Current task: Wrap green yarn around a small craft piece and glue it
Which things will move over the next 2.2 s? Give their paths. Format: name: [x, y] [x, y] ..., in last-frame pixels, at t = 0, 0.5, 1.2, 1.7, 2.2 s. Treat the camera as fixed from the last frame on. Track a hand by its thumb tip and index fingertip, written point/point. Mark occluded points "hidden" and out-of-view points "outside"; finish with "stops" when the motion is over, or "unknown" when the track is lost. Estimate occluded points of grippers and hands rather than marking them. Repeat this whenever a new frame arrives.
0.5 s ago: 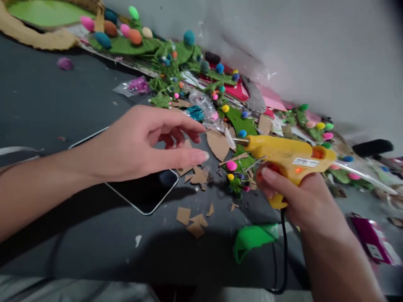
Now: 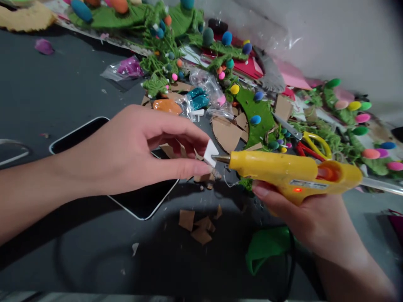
yellow hot glue gun: [293, 174] [290, 178] [285, 179] [284, 179] [290, 176]
left hand: [208, 171]/[212, 146] [209, 171]/[205, 155] [205, 170]/[202, 159] [206, 173]/[200, 159] [204, 164]/[198, 153]
right hand: [250, 185]/[248, 176] [246, 189]/[243, 181] [242, 188]/[240, 181] [240, 188]/[240, 178] [247, 188]/[245, 179]

